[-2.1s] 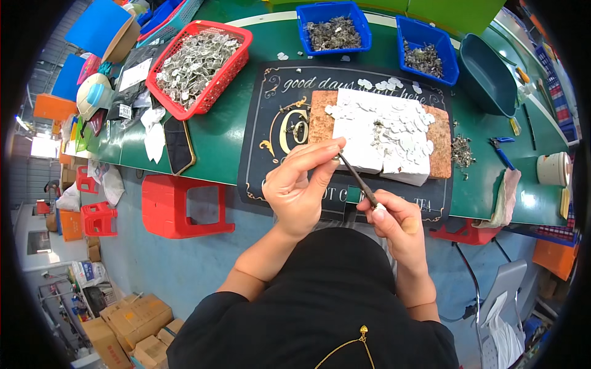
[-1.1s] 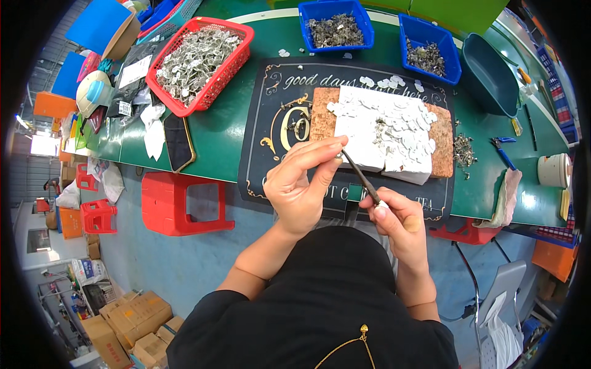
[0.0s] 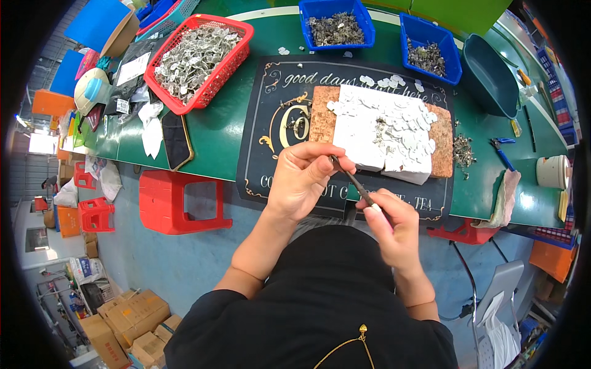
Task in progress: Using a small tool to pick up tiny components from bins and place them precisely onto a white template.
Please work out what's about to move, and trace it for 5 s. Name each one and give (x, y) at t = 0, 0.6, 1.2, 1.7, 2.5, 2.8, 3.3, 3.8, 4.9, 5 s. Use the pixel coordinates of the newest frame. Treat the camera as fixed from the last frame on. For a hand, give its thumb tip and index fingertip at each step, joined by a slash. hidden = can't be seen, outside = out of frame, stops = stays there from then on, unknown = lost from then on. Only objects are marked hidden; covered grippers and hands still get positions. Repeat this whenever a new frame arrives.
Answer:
pink-handled needle-nose pliers: (368, 198) (407, 192) (423, 181) (383, 185) (373, 187) (373, 188) (371, 193) (370, 195) stops
small metal clip: hidden hidden (378, 120) (343, 126) (340, 143) (342, 143) (335, 153) (332, 155) stops
left hand: (324, 162)/(339, 148) (304, 122)/(306, 109) (370, 130)/(371, 122) (342, 133)/(338, 118) (335, 151)/(332, 138) (336, 151)/(334, 136) (323, 155)/(345, 139) (321, 159)/(343, 143) (314, 158)/(340, 143) (314, 158)/(340, 143)
right hand: (363, 213)/(359, 199) (394, 205)/(406, 190) (413, 194)/(423, 179) (382, 199)/(383, 184) (370, 201)/(364, 187) (372, 199)/(364, 189) (372, 204)/(360, 197) (372, 206)/(360, 195) (369, 210)/(358, 200) (369, 210)/(359, 200)

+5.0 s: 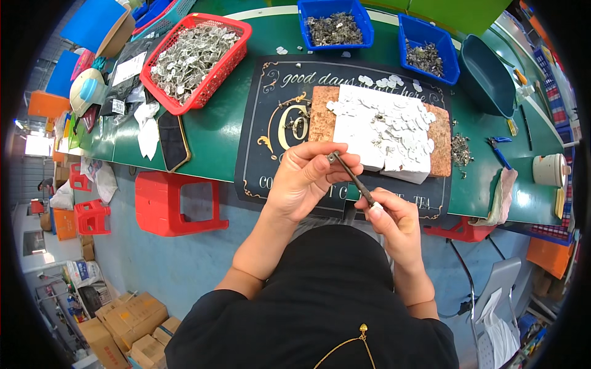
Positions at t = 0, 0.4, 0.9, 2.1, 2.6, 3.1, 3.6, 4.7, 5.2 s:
pink-handled needle-nose pliers: (368, 197) (369, 197) (367, 200) (429, 182) (400, 195) (387, 195) (385, 198) (372, 190) (427, 182)
small metal clip: hidden hidden hidden (374, 116) (354, 152) (350, 157) (348, 158) (341, 151) hidden
left hand: (314, 158)/(340, 143) (317, 161)/(342, 143) (320, 164)/(341, 150) (364, 126)/(365, 117) (349, 136)/(352, 150) (334, 149)/(360, 144) (338, 164)/(356, 146) (335, 158)/(342, 144) (297, 116)/(298, 105)
right hand: (369, 209)/(359, 200) (370, 208)/(358, 201) (367, 212)/(359, 204) (427, 201)/(420, 178) (395, 208)/(401, 189) (388, 208)/(383, 195) (387, 210)/(377, 198) (374, 198)/(378, 182) (420, 197)/(427, 184)

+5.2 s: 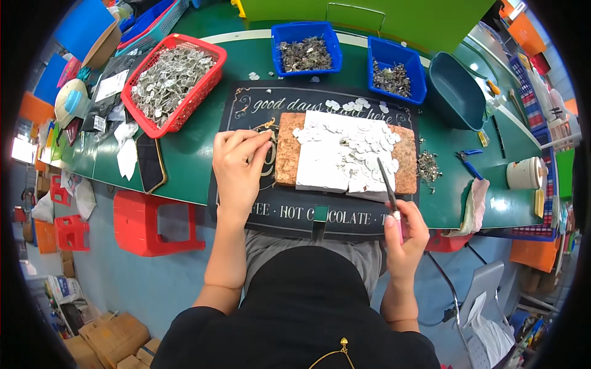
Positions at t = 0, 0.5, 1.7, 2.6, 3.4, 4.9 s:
pink-handled needle-nose pliers: (392, 202) (392, 182) (406, 156) (357, 186) (329, 205) (321, 200)
small metal clip: hidden hidden hidden (290, 145) (287, 167) (281, 166)
left hand: (266, 143)/(267, 133) (340, 152)/(343, 146) (345, 137)/(341, 132) (288, 147)/(288, 133) (274, 169)/(274, 158) (273, 166)/(279, 155)
right hand: (386, 217)/(393, 204) (380, 210)/(388, 177) (392, 184)/(390, 157) (348, 202)/(350, 184) (329, 220)/(326, 207) (327, 209)/(329, 194)

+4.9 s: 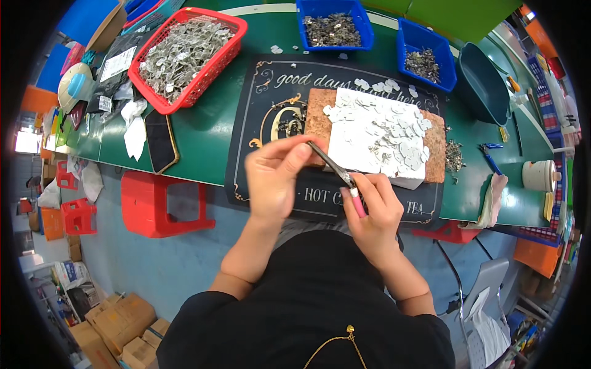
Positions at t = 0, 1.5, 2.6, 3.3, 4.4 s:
pink-handled needle-nose pliers: (348, 181) (385, 187) (383, 195) (372, 199) (417, 183)
small metal clip: hidden (353, 145) (350, 158) (347, 163) hidden
left hand: (301, 143)/(306, 132) (349, 150)/(346, 142) (349, 165)/(359, 145) (341, 168)/(349, 153) (374, 129)/(375, 120)
right hand: (354, 191)/(358, 175) (379, 201)/(384, 187) (377, 210)/(373, 197) (367, 208)/(368, 197) (410, 194)/(418, 180)

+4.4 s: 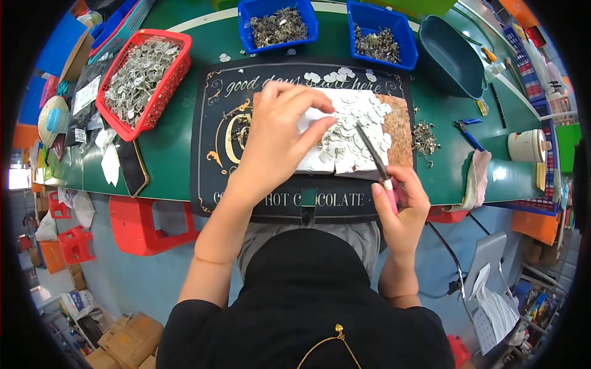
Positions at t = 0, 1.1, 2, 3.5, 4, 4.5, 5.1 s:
pink-handled needle-nose pliers: (383, 173) (347, 188) (347, 190) (258, 314) (356, 202) (339, 193) (338, 189)
small metal clip: hidden hidden hidden (321, 142) (293, 141) (291, 150) (298, 150)
left hand: (325, 124)/(325, 115) (298, 160)/(309, 139) (296, 156)/(310, 138) (311, 152)/(316, 139) (278, 146)/(290, 131) (272, 155)/(291, 140) (278, 157)/(295, 142)
right hand: (377, 187)/(385, 171) (344, 204)/(341, 191) (343, 206)/(339, 195) (306, 311)/(301, 293) (354, 212)/(346, 195) (343, 198)/(332, 197) (341, 196)/(331, 198)

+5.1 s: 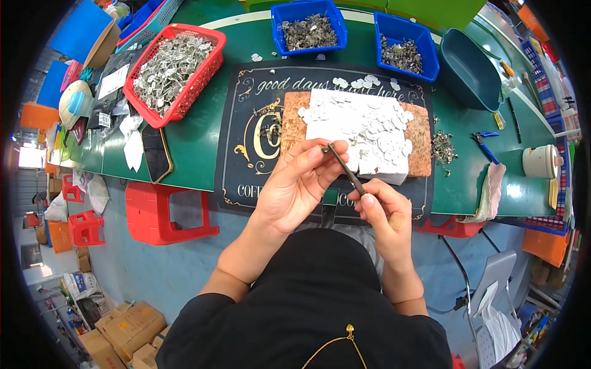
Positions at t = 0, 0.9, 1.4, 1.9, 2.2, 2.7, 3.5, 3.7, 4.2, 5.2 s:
pink-handled needle-nose pliers: (360, 189) (356, 183) (417, 184) (395, 182) (393, 183) (387, 185) (371, 188) (370, 189) (368, 194) (410, 180)
small metal clip: hidden hidden hidden hidden hidden (341, 135) (340, 148) (339, 149) (335, 159) hidden
left hand: (307, 152)/(325, 140) (325, 154)/(331, 143) (309, 134)/(315, 123) (332, 141)/(334, 131) (337, 145)/(343, 133) (333, 143)/(335, 132) (334, 156)/(331, 143) (333, 157)/(330, 144) (328, 163)/(340, 144) (272, 122)/(273, 113)
right hand: (363, 195)/(352, 198) (350, 191)/(359, 180) (409, 190)/(413, 182) (390, 191)/(394, 182) (388, 193)/(392, 184) (382, 196)/(386, 187) (368, 199)/(364, 193) (368, 199)/(365, 193) (365, 205)/(358, 206) (404, 189)/(407, 182)

